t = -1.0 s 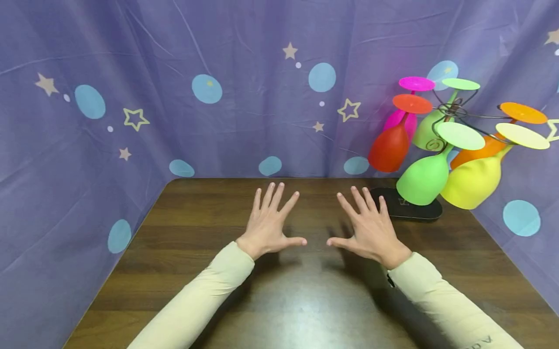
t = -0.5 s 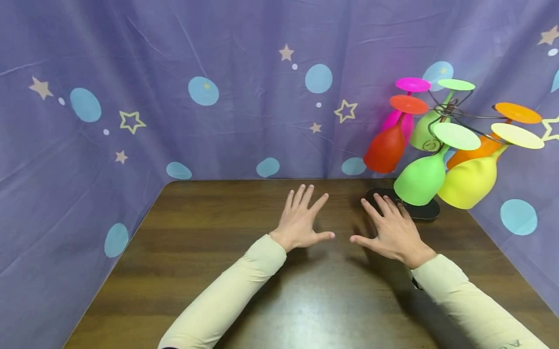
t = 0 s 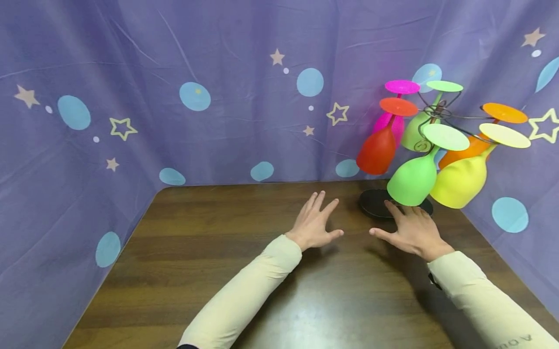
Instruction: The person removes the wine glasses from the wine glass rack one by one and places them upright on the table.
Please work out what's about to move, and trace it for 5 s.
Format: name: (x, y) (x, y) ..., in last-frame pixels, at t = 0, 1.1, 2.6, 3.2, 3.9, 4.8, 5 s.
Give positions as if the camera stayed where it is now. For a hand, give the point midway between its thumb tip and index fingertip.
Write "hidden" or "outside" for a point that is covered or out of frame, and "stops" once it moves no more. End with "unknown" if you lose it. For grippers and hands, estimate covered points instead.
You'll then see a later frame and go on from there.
metal wine glass rack with black base: (414, 164) (414, 164) (414, 162) (410, 162) (403, 165) (391, 167) (386, 167)
yellow plastic wine glass: (467, 174) (467, 174) (467, 175) (463, 176) (453, 179) (438, 181) (431, 182)
orange plastic wine glass: (472, 149) (472, 149) (473, 149) (469, 151) (460, 153) (444, 155) (438, 155)
left hand: (333, 216) (357, 218) unknown
right hand: (373, 217) (404, 201) (407, 205) (406, 207) (399, 206) (388, 206) (384, 207)

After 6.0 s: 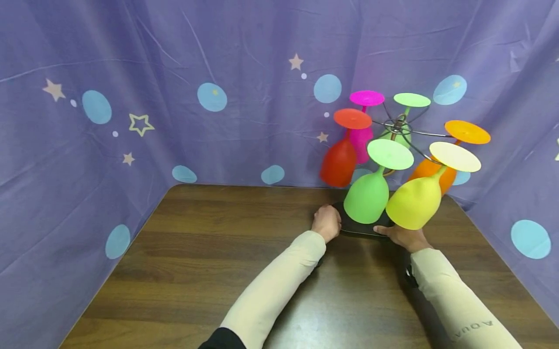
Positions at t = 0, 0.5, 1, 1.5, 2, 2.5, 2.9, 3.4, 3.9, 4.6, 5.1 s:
metal wine glass rack with black base: (378, 176) (367, 176) (355, 175) (347, 175) (336, 174) (327, 173) (320, 173) (314, 173) (311, 173) stops
yellow plastic wine glass: (422, 194) (404, 192) (391, 191) (381, 190) (367, 189) (356, 189) (348, 188) (342, 188) stops
orange plastic wine glass: (432, 170) (425, 170) (415, 171) (407, 172) (396, 171) (384, 171) (375, 170) (369, 171) (364, 171) (356, 176) (356, 176)
left hand: (333, 224) (322, 223) (314, 222) (307, 221) (298, 221) (289, 222) (283, 223) (278, 224) (275, 224) (274, 222) (273, 218)
right hand: (377, 219) (365, 218) (356, 220) (348, 219) (338, 221) (330, 221) (322, 221) (317, 221) (314, 221) (342, 224) (369, 204)

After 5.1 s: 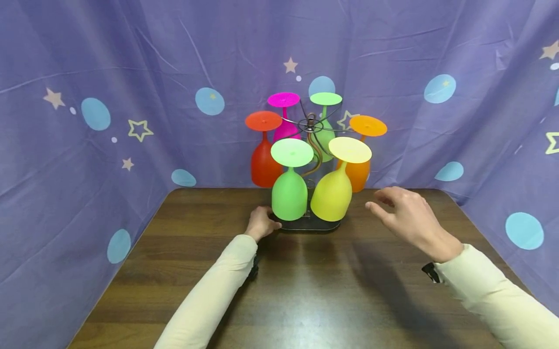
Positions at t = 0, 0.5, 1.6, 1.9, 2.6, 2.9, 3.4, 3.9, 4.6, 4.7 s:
yellow plastic wine glass: (335, 186) (335, 186) (325, 185) (320, 174) (335, 182) (341, 192) (336, 235) (318, 253) (282, 253) (268, 252)
left hand: (272, 219) (270, 218) (271, 220) (270, 221) (270, 221) (270, 219) (278, 237) (290, 261) (253, 250) (240, 247)
right hand: (365, 202) (360, 159) (331, 146) (325, 132) (349, 138) (363, 150) (363, 204) (347, 228) (331, 247) (334, 242)

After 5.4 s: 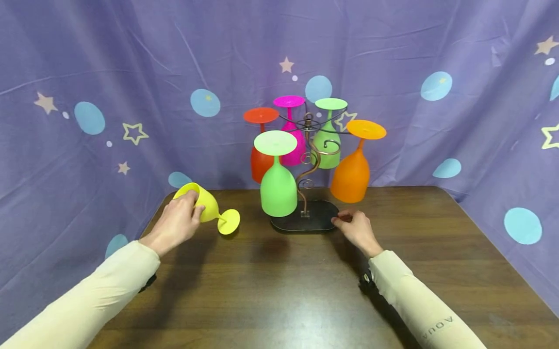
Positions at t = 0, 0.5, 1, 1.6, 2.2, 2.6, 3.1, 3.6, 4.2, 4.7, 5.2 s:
yellow plastic wine glass: (204, 206) (189, 191) (182, 191) stops
left hand: (194, 207) (184, 197) (176, 192) (175, 190) (217, 193) (253, 212) (271, 216) stops
right hand: (329, 217) (328, 214) (327, 218) (326, 220) (326, 220) (326, 220) (326, 221) (332, 213) (381, 155) (370, 138) (372, 136)

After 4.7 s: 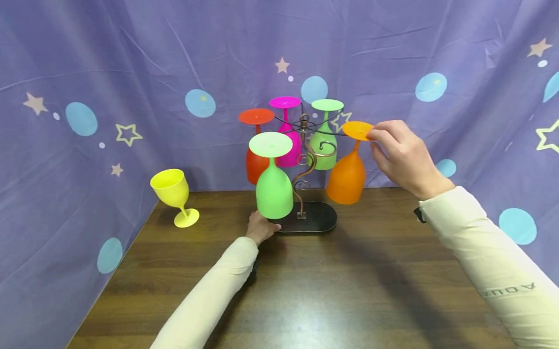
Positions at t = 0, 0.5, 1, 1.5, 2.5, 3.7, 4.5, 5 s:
orange plastic wine glass: (348, 172) (354, 175) (351, 173) (347, 161) (372, 173) (320, 229) (296, 244) (260, 238)
left hand: (270, 220) (268, 218) (269, 219) (269, 218) (269, 221) (287, 240) (269, 241) (235, 232)
right hand: (366, 139) (368, 137) (361, 130) (351, 115) (384, 128) (347, 197) (328, 227) (333, 217)

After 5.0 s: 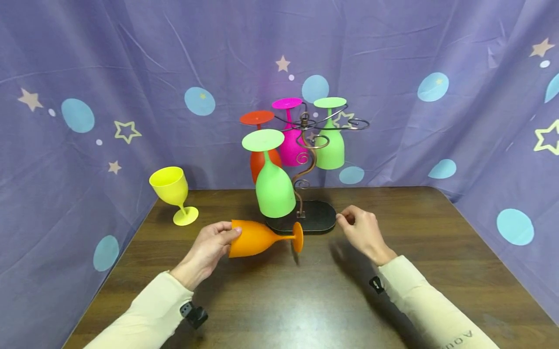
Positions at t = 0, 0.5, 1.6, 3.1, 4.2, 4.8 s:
orange plastic wine glass: (259, 238) (223, 218) (216, 192) (208, 186) stops
left hand: (234, 231) (207, 208) (208, 182) (234, 186) (264, 216) (267, 220)

